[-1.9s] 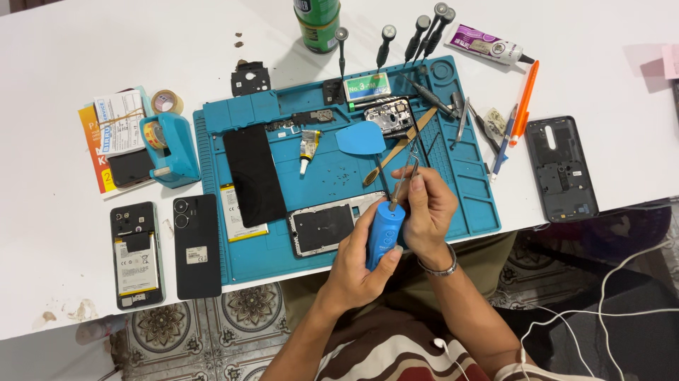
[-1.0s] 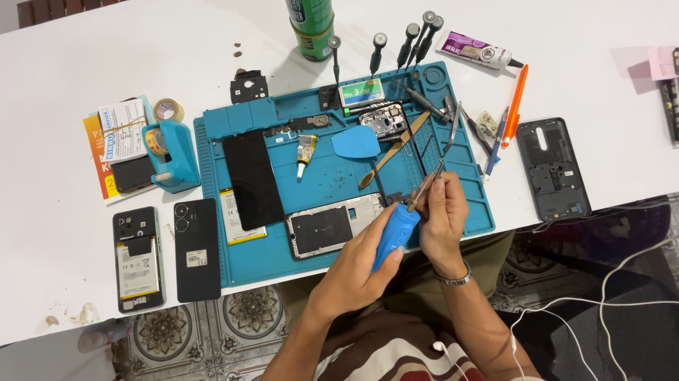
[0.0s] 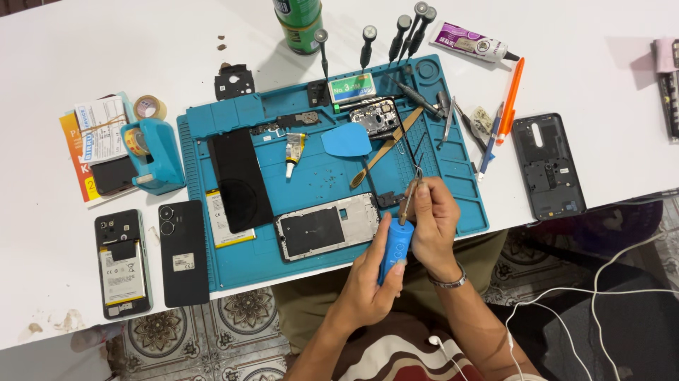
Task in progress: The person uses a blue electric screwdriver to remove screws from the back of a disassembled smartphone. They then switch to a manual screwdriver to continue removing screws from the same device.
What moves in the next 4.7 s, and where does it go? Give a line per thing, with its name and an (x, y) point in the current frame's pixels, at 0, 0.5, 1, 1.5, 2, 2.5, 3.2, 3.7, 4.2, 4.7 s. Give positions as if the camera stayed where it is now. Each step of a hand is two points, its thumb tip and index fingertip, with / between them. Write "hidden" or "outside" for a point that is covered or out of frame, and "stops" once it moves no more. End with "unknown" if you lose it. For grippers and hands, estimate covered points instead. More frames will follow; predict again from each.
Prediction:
blue electric rotary tool with metal shaft: (397, 244) (384, 244) (383, 244) (395, 256) (381, 252) (376, 249) (371, 245) (371, 242) (372, 237) (370, 237)
curved metal tweezers: (418, 180) (400, 175) (398, 175) (393, 177) (388, 180) (384, 195) (392, 185) (389, 180) (392, 169) (390, 165)
left hand: (399, 267)/(387, 217) (387, 262)/(373, 213) (384, 265)/(371, 216) (394, 278)/(383, 237) (388, 276)/(369, 229) (386, 272)/(362, 224) (384, 261)/(361, 221) (385, 260)/(360, 219) (385, 258)/(361, 211) (383, 257)/(359, 209)
right hand: (421, 187)/(409, 195) (405, 182)/(392, 191) (401, 182)/(389, 191) (443, 142)/(430, 157) (396, 182)/(383, 193) (389, 199)/(376, 210) (394, 192)/(379, 190) (390, 187)/(377, 194) (394, 175)/(381, 186) (392, 172)/(379, 184)

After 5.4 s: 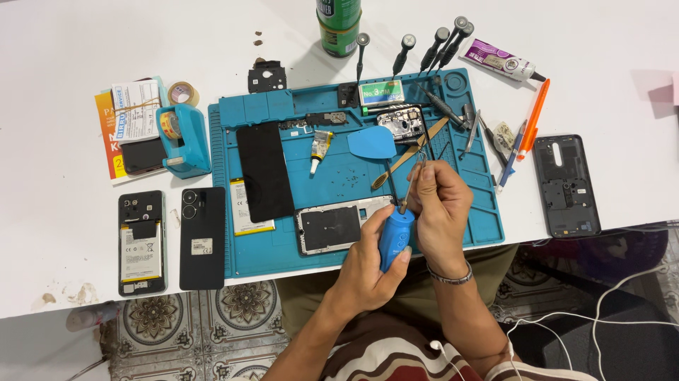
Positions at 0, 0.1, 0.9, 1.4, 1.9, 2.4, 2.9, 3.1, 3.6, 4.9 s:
blue electric rotary tool with metal shaft: (396, 233) (396, 233) (408, 269) (383, 226) (377, 222) (380, 222) (384, 222) (383, 222) (379, 223) (371, 226)
curved metal tweezers: (423, 164) (424, 164) (495, 155) (419, 174) (399, 158) (404, 156) (414, 152) (412, 150) (408, 146) (395, 160)
left hand: (405, 254)/(386, 205) (406, 255)/(386, 207) (416, 290)/(404, 244) (395, 241)/(374, 198) (390, 239)/(370, 196) (394, 237)/(374, 197) (398, 238)/(378, 194) (396, 238)/(376, 195) (393, 239)/(372, 196) (383, 240)/(364, 197)
right hand: (426, 168)/(411, 183) (428, 169)/(413, 182) (499, 159)/(472, 166) (411, 177)/(421, 165) (403, 165)/(394, 160) (409, 160)/(400, 164) (418, 155)/(411, 159) (415, 152)/(408, 158) (412, 149)/(405, 155) (398, 164)/(388, 169)

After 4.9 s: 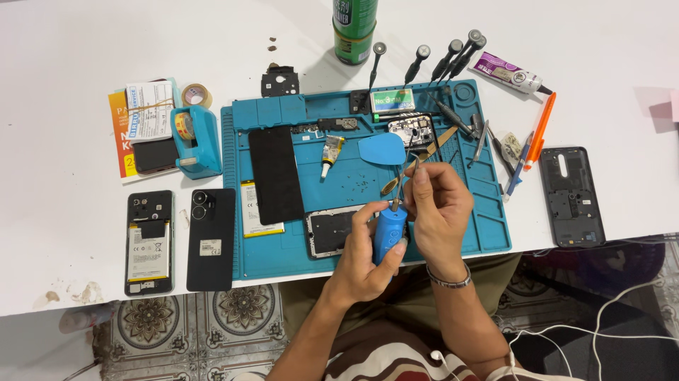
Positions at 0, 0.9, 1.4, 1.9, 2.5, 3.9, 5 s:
curved metal tweezers: (417, 167) (418, 157) (418, 153) (419, 150) (416, 150) (414, 174) (411, 175)
right hand: (420, 172)/(408, 176) (423, 163)/(413, 170) (422, 159)/(411, 165) (420, 157)/(411, 164) (419, 156)/(409, 165) (416, 182)/(407, 177) (410, 183)/(411, 183)

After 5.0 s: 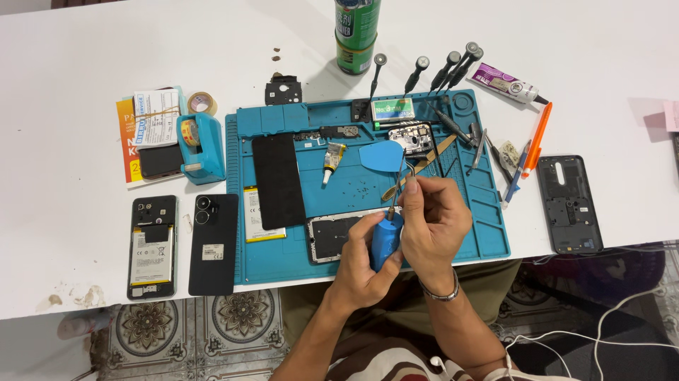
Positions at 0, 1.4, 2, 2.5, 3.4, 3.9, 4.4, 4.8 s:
blue electric rotary tool with metal shaft: (385, 238) (383, 240) (387, 241) (385, 239) (374, 253) (385, 250) (383, 250) (389, 251)
curved metal tweezers: (412, 176) (409, 175) (409, 167) (406, 163) (384, 168) (399, 164) (395, 163) (437, 173)
left hand: (399, 253)/(380, 214) (397, 254)/(380, 216) (400, 253)/(381, 215) (396, 253)/(382, 209) (357, 248)/(389, 234) (381, 247)/(401, 219) (378, 248)/(399, 222) (392, 257)/(399, 242)
right hand: (411, 183)/(412, 183) (410, 184)/(408, 184) (410, 173)/(408, 181) (406, 167)/(406, 175) (386, 175)/(382, 183) (401, 167)/(398, 176) (398, 166)/(393, 174) (414, 169)/(401, 170)

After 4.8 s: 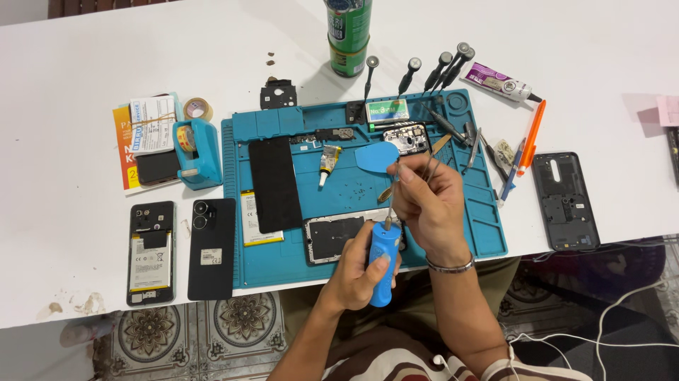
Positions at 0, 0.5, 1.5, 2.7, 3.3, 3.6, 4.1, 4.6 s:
curved metal tweezers: (429, 174) (438, 174) (434, 162) (410, 178) stops
right hand: (406, 171)/(394, 172) (408, 169)/(401, 168) (427, 170)/(413, 167) (414, 182)/(396, 177) (412, 183)/(394, 178) stops

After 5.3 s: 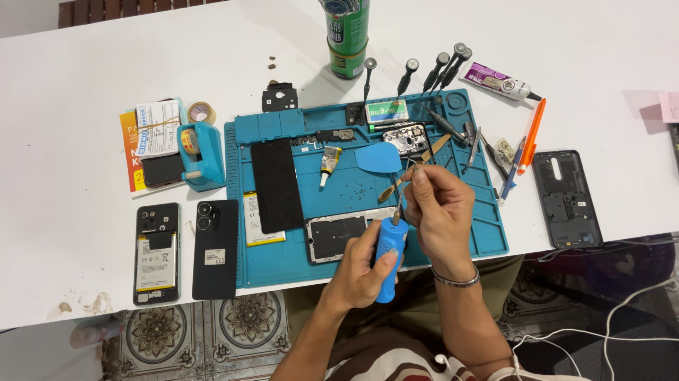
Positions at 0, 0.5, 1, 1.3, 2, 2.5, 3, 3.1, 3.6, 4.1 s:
curved metal tweezers: (414, 171) (408, 169) (405, 170) (411, 161) (413, 154) (411, 157) (414, 161) (406, 162) (392, 165) (387, 163)
left hand: (394, 253)/(402, 230) (388, 252)/(399, 239) (386, 251)/(401, 234) (387, 246)/(404, 230) (385, 240)/(404, 219) (382, 242)/(402, 226) (378, 239)/(401, 227) (374, 237)/(400, 223) (360, 240)/(395, 246) (369, 250)/(394, 245)
right hand: (418, 174)/(404, 179) (413, 174)/(397, 176) (411, 173)/(398, 180) (414, 163)/(403, 174) (417, 155)/(404, 165) (415, 157)/(403, 167) (417, 166)/(398, 161) (409, 167)/(390, 162) (398, 168)/(375, 169) (390, 165)/(373, 173)

